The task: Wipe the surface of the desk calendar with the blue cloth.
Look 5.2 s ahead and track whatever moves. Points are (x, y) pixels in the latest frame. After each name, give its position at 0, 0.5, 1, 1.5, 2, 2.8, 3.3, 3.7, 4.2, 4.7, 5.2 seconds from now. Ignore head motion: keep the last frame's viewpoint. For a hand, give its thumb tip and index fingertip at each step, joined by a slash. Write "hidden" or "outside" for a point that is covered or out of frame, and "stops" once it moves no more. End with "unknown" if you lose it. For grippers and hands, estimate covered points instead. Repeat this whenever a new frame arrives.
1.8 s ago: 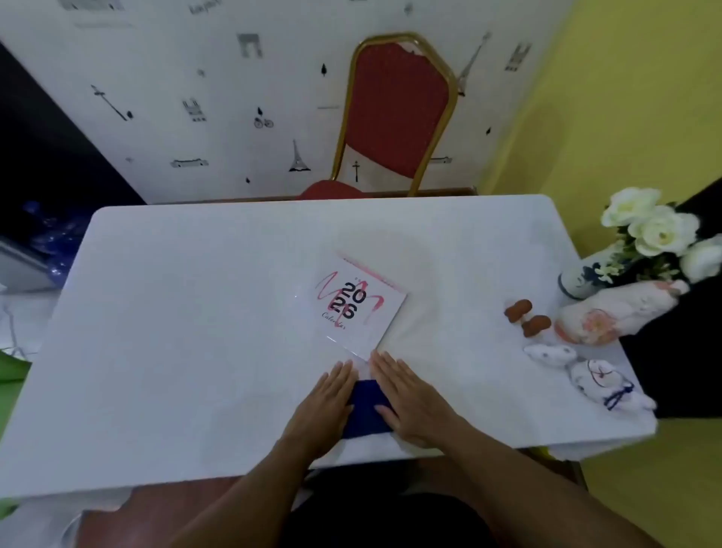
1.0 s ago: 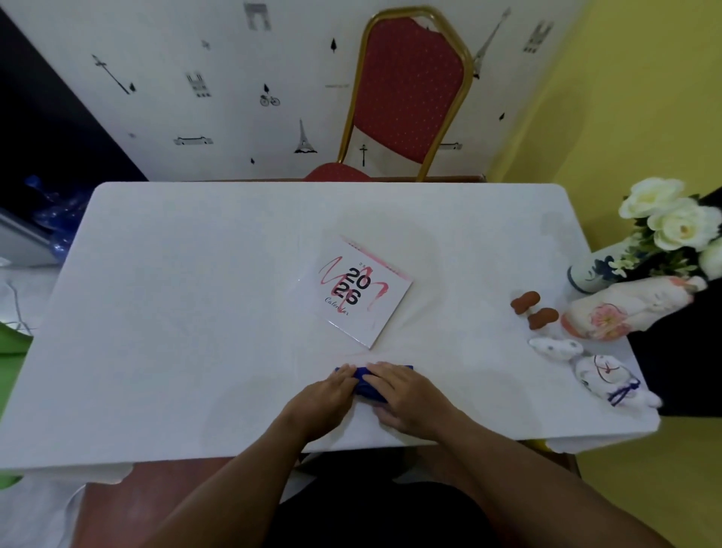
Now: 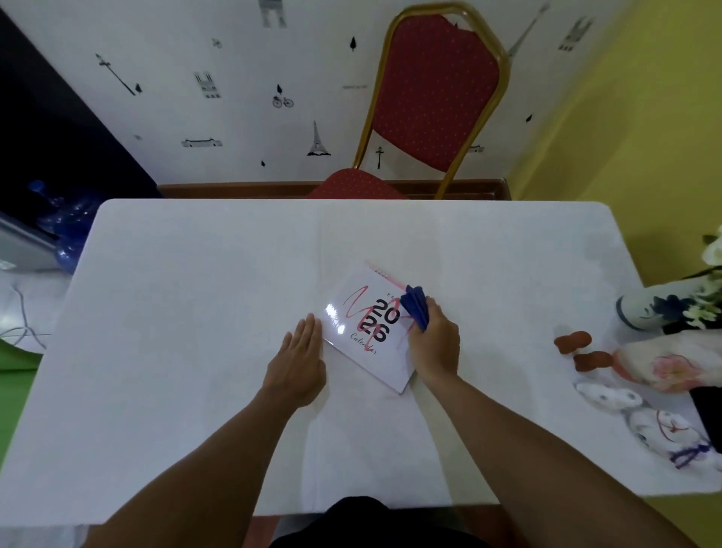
folded blue cloth: (416, 308) (401, 318) (389, 324) (396, 323) (388, 339) (370, 299) (376, 345) (369, 332) (377, 296) (405, 325) (394, 315)
right hand: (419, 325)/(424, 299) (378, 318)/(387, 290) (367, 329)/(365, 305) (375, 327)/(370, 303) (374, 352)/(360, 329) (351, 307)/(343, 282) (365, 353)/(347, 329) (358, 353)/(345, 323) (359, 309)/(357, 278) (393, 337)/(380, 310) (399, 327)/(370, 298)

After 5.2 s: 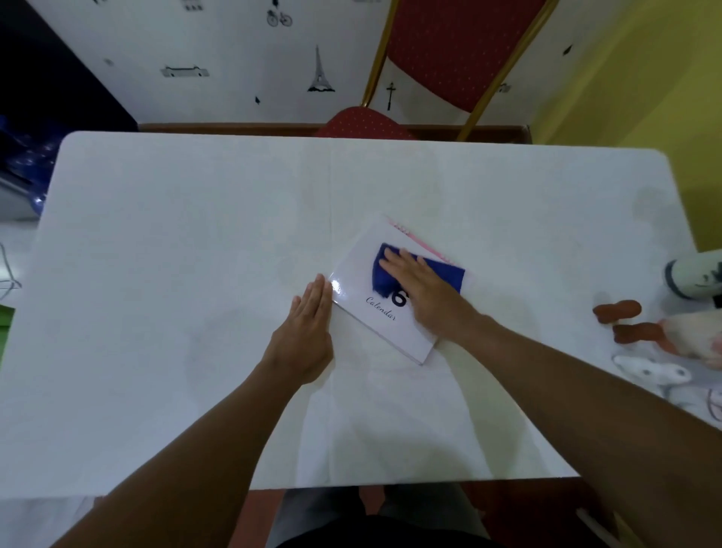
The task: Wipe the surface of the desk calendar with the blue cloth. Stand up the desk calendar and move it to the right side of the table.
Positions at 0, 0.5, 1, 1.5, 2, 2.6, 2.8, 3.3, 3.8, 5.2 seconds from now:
folded blue cloth: (416, 278) (399, 305) (388, 304) (383, 319) (397, 283) (402, 357) (408, 367) (404, 388) (409, 414) (412, 414)
left hand: (319, 327)/(323, 281) (316, 326)/(323, 280) (314, 330)/(320, 283) (315, 326)/(321, 283) (313, 330)/(321, 282) (351, 365)/(348, 299) (391, 417)/(369, 362) (374, 402)/(370, 388) (374, 434)/(377, 393) (352, 282)/(353, 262)
right hand: (421, 291)/(389, 257) (402, 309)/(371, 286) (388, 316)/(357, 295) (381, 336)/(353, 310) (396, 298)/(371, 264) (407, 368)/(384, 341) (411, 377)/(396, 354) (440, 403)/(419, 375) (425, 438)/(412, 396) (450, 322)/(444, 299)

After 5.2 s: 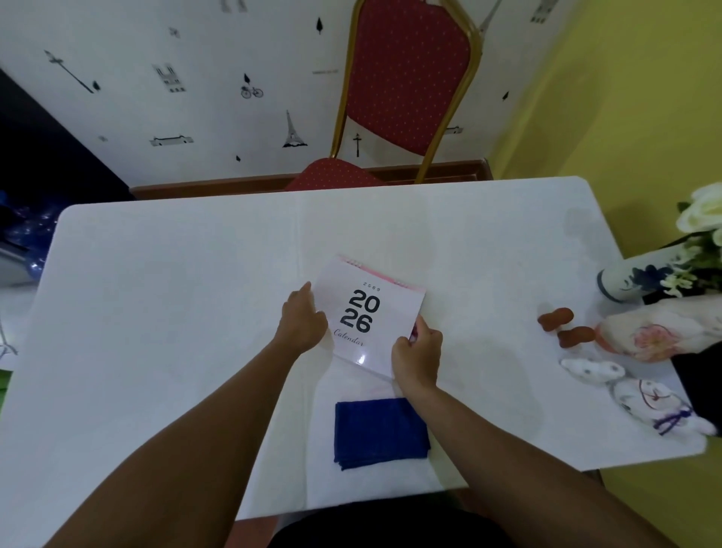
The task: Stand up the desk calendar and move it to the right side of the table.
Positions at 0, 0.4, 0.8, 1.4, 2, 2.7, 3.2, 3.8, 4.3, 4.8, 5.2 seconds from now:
white 2026 desk calendar: (362, 316) (358, 311) (364, 272) (371, 292) (372, 294) (371, 293) (371, 293) (382, 289) (474, 261) (561, 248) (557, 257)
left hand: (317, 315)/(318, 297) (308, 323)/(309, 300) (306, 299)/(303, 270) (322, 327)/(319, 289) (305, 332)/(317, 290) (307, 334)/(316, 297) (303, 334)/(299, 285) (341, 330)/(334, 271) (427, 281)/(431, 223) (513, 256)/(522, 209) (519, 258)/(526, 217)
right hand: (408, 343)/(402, 323) (418, 335)/(412, 297) (413, 301)/(424, 266) (411, 324)/(416, 293) (419, 339)/(409, 305) (417, 328)/(415, 298) (425, 328)/(429, 284) (425, 328)/(435, 275) (506, 308)/(537, 257) (589, 294)/(628, 258) (575, 307)/(607, 277)

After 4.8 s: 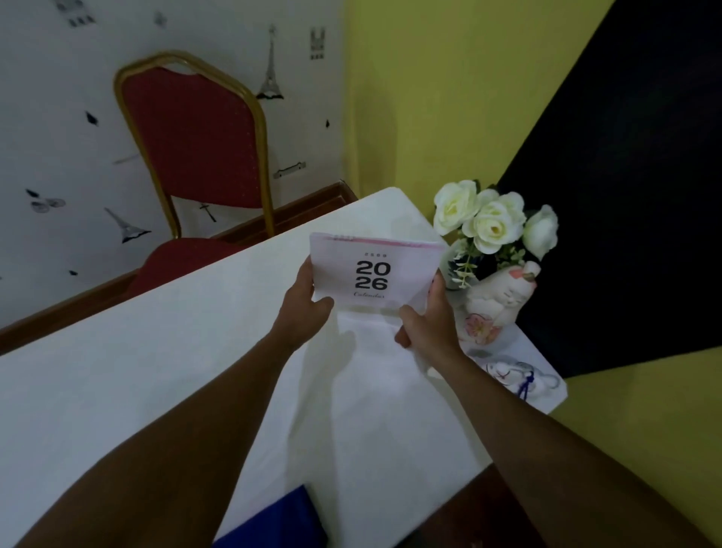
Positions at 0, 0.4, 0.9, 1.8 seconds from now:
white 2026 desk calendar: (372, 275) (380, 279) (379, 279) (392, 278)
left hand: (330, 302)/(321, 253) (343, 297)/(335, 255) (335, 299)/(321, 256) (347, 298)/(340, 255)
right hand: (405, 313)/(427, 263) (409, 322)/(426, 282) (413, 324)/(439, 281) (421, 326)/(449, 284)

